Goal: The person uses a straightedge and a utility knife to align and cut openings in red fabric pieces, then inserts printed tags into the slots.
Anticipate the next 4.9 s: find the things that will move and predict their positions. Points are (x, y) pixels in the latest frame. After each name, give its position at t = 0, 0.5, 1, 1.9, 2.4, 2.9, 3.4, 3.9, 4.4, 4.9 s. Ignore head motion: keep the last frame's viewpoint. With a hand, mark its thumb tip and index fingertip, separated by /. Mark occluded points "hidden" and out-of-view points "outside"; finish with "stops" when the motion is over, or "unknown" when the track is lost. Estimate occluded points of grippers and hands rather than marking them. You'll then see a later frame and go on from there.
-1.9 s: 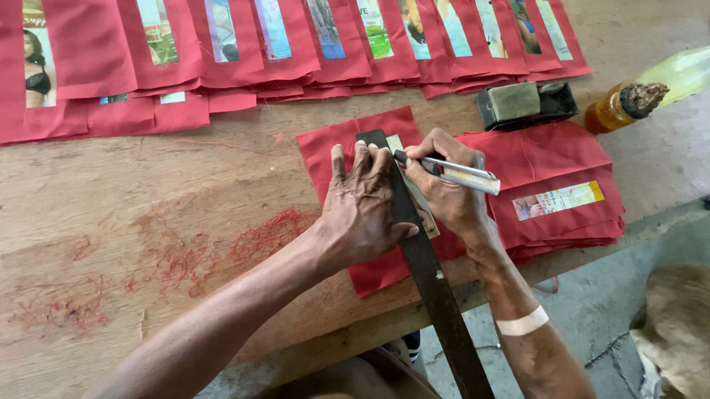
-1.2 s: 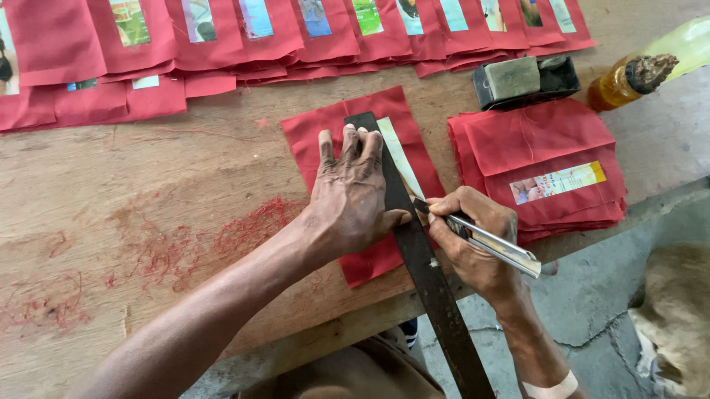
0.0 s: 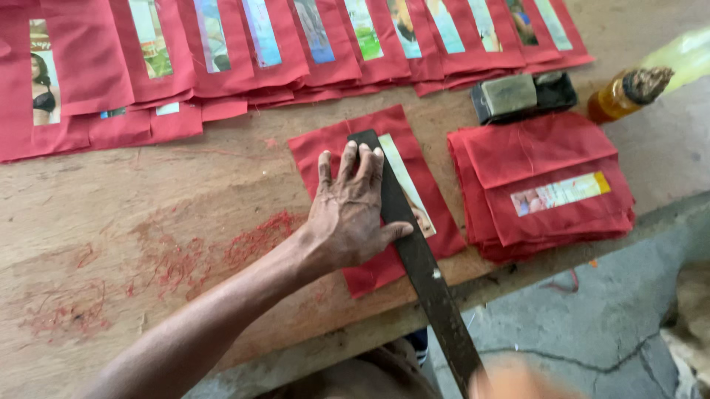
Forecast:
long dark metal straightedge: (430, 283) (478, 263) (428, 252) (460, 293) stops
silver utility knife: hidden (550, 341) (468, 294) (440, 203) (390, 215) (469, 242) (410, 221) (405, 224) (392, 242) (395, 255)
red fabric piece with woman's face tag: (379, 199) (374, 206) (294, 225) (364, 210) (353, 226) (347, 232) (345, 239) (341, 225) (337, 214) (322, 190)
left hand: (410, 231)/(374, 147) (351, 212)/(288, 128) (272, 196)/(277, 168) (339, 198)/(351, 171) (349, 201)/(340, 167) (320, 202)/(329, 169) (339, 188)/(308, 144) (333, 175)/(318, 143) (327, 163)/(301, 137) (313, 144)/(283, 112)
right hand: (483, 334)/(484, 304) (504, 325)/(486, 318) (465, 282)/(463, 266) (384, 230)/(384, 223) (372, 238)/(395, 242) (415, 230)/(412, 224) (360, 208)/(364, 202) (367, 208)/(364, 201) (351, 218)/(353, 205) (352, 229)/(354, 220)

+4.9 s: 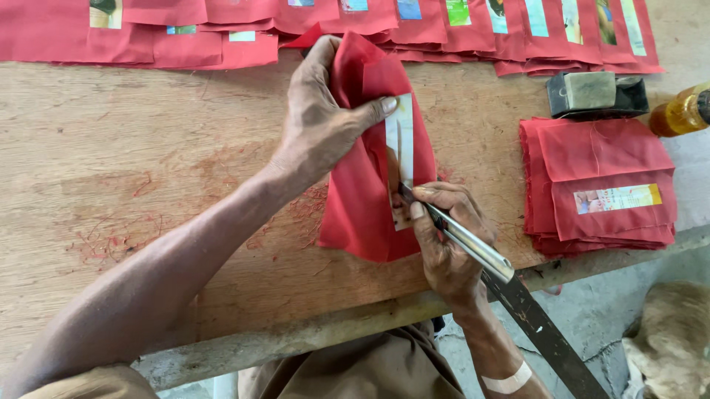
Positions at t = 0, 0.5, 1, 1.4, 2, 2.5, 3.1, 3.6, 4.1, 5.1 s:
long dark metal straightedge: (505, 288) (505, 288) (505, 288) (505, 288) (505, 288) (505, 288) (487, 222) (476, 206) (487, 173) (658, 145)
silver utility knife: (460, 235) (455, 249) (579, 266) (599, 241) outside outside (514, 295) (547, 304) (526, 253) (657, 292)
red fabric piece with woman's face tag: (377, 155) (373, 145) (398, 169) (441, 232) outside (623, 179) (669, 170) stops
red fabric piece with yellow-green tag: (211, 11) (211, 11) (211, 11) (211, 11) (211, 11) (211, 11) (211, 11) (211, 11) outside (480, 105)
left hand: (392, 103)/(367, 60) (391, 95)/(361, 53) (414, 124)/(396, 67) (444, 215)/(450, 126) (634, 182)/outside (620, 134)/(684, 131) (562, 108)/(608, 81) outside outside (498, 172)/(482, 168)
right hand: (416, 201)/(421, 192) (412, 215)/(416, 209) (574, 227)/(532, 235) (524, 205)/(531, 215) outside outside (526, 293)/(540, 271) (536, 292)/(544, 284) (531, 256)/(536, 239) (626, 266)/(621, 272)

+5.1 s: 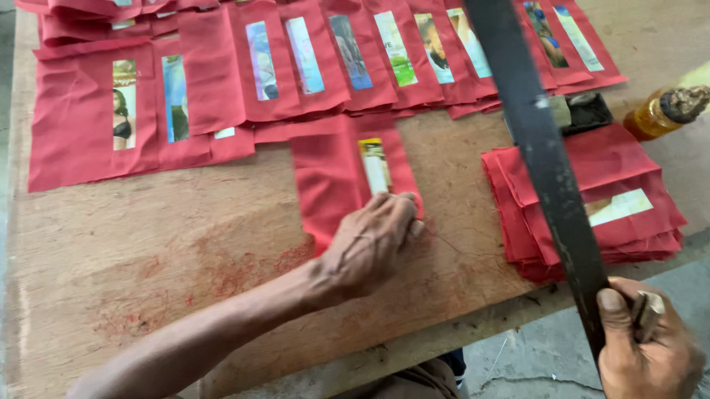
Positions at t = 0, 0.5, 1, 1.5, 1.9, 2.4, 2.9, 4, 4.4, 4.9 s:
long dark metal straightedge: (555, 172) (592, 196) (555, 214) (466, 257) (473, 279) (479, 278) (457, 280) stops
silver utility knife: (647, 314) (670, 341) (656, 366) outside (532, 367) (558, 365) (521, 370) stops
red fabric piece with yellow-green tag: (355, 183) (432, 207) (417, 215) (415, 216) (415, 216) (404, 215) (417, 214) (412, 216) stops
left hand: (421, 222)/(408, 221) (496, 281)/(495, 237) (423, 249)/(399, 175) (420, 212)/(391, 152) (463, 232)/(458, 232) (415, 230)/(393, 158) (407, 234)/(399, 169) (408, 234)/(400, 179) stops
right hand: (602, 289)/(607, 294) (628, 318)/(632, 321) (603, 348)/(601, 327) (543, 382)/(543, 367) (509, 360)/(501, 330) (523, 349)/(514, 329) (493, 357)/(490, 341) (490, 361)/(485, 346) (491, 360)/(484, 342) (488, 356)/(481, 342)

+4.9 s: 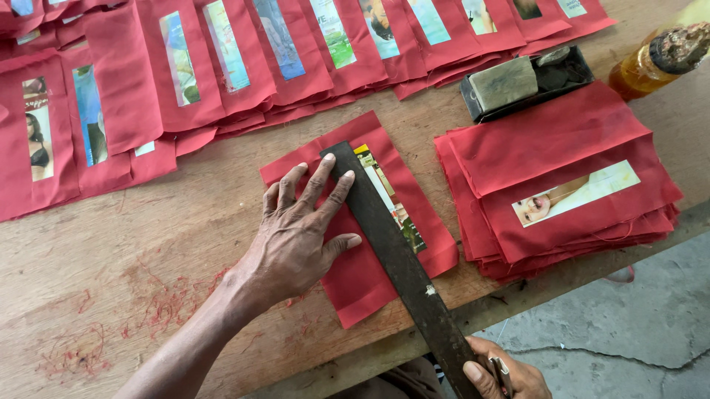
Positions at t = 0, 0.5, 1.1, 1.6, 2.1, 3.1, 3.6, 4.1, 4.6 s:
long dark metal straightedge: (415, 286) (415, 288) (410, 296) (404, 306) (402, 302) stops
silver utility knife: (500, 374) (501, 374) (597, 337) (415, 180) (396, 173) (385, 162) (389, 175) (434, 250) (447, 268)
red fabric piece with yellow-green tag: (361, 218) (360, 220) (351, 219) (338, 222) (330, 218) (333, 221) (336, 218) (329, 215) (330, 213)
left hand: (358, 241)/(347, 177) (358, 242)/(346, 178) (366, 244)/(335, 175) (372, 247)/(337, 175) (370, 244)/(331, 169) (373, 250)/(333, 176) (370, 247)/(343, 199) (366, 242)/(341, 193) (372, 246)/(335, 182)
right hand: (467, 356)/(463, 337) (468, 357)/(465, 337) (546, 314)/(520, 300) (367, 169)/(369, 162) (353, 164)/(354, 158) (338, 157)/(347, 156) (339, 166)/(348, 168) (375, 225)/(380, 227) (391, 244)/(399, 245)

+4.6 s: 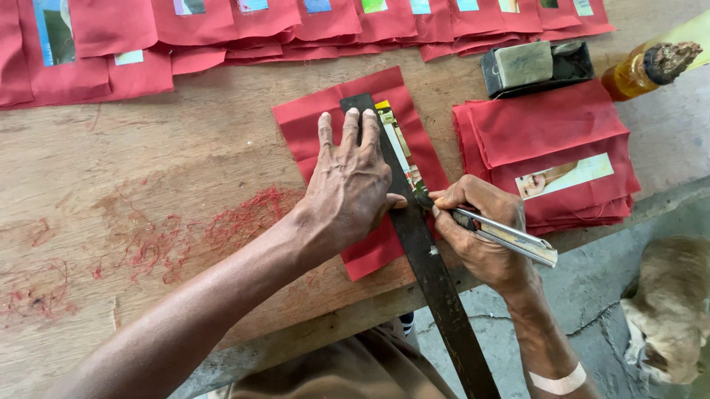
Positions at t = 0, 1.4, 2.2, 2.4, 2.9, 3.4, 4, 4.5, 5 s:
long dark metal straightedge: (428, 262) (476, 267) (474, 275) (473, 279) (476, 278) (498, 271) (446, 222) (429, 198) (429, 198)
silver utility knife: (494, 231) (549, 350) (548, 357) (540, 358) (545, 359) (572, 359) (452, 238) (483, 247) (356, 232)
red fabric piece with yellow-green tag: (364, 172) (332, 182) (309, 169) (299, 182) (288, 177) (285, 178) (287, 226) (289, 202) (268, 210)
left hand: (402, 209)/(370, 141) (292, 181)/(251, 174) (249, 158)/(257, 142) (257, 176)/(244, 140) (241, 180)/(229, 142) (246, 196)/(236, 162) (265, 227)/(257, 207) (259, 210)/(273, 193) (255, 221)/(257, 198)
right hand: (436, 206)/(447, 206) (536, 327)/(542, 307) (540, 342)/(542, 323) (531, 347)/(529, 329) (541, 348)/(538, 338) (547, 336)/(550, 317) (469, 231)/(466, 201) (446, 210)/(458, 192) (305, 219)/(299, 205)

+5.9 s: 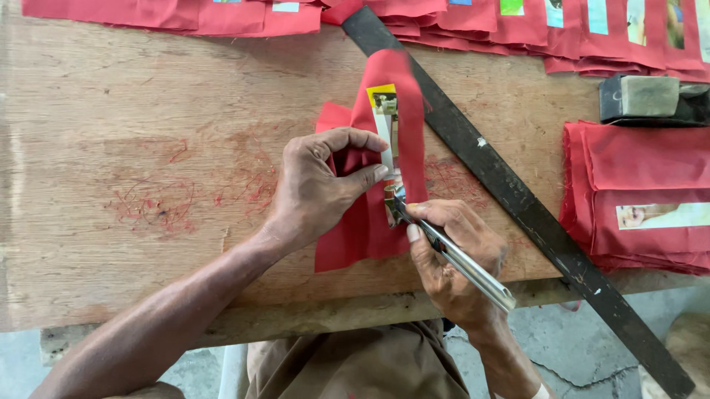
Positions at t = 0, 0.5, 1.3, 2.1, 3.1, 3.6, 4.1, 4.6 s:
long dark metal straightedge: (516, 199) (516, 199) (516, 199) (516, 224) (527, 182) (518, 185) (608, 165) (634, 173)
silver utility knife: (460, 260) (611, 284) (598, 293) (596, 290) (626, 298) (609, 294) (691, 329) (705, 338)
red fabric piece with yellow-green tag: (372, 166) (398, 176) outside outside stops
red fabric piece with blue-purple tag: outside outside outside outside outside outside (528, 131) (565, 162)
left hand: (385, 170)/(379, 149) (399, 222)/(421, 208) outside outside outside outside (561, 205)/(550, 196) (600, 268)/(596, 231)
right hand: (413, 225)/(415, 213) (590, 256)/(580, 242) (603, 303)/(605, 302) (601, 295)/(603, 283) (606, 289)/(612, 292) (589, 283)/(584, 291) (653, 305)/(640, 313) (671, 316)/(648, 320)

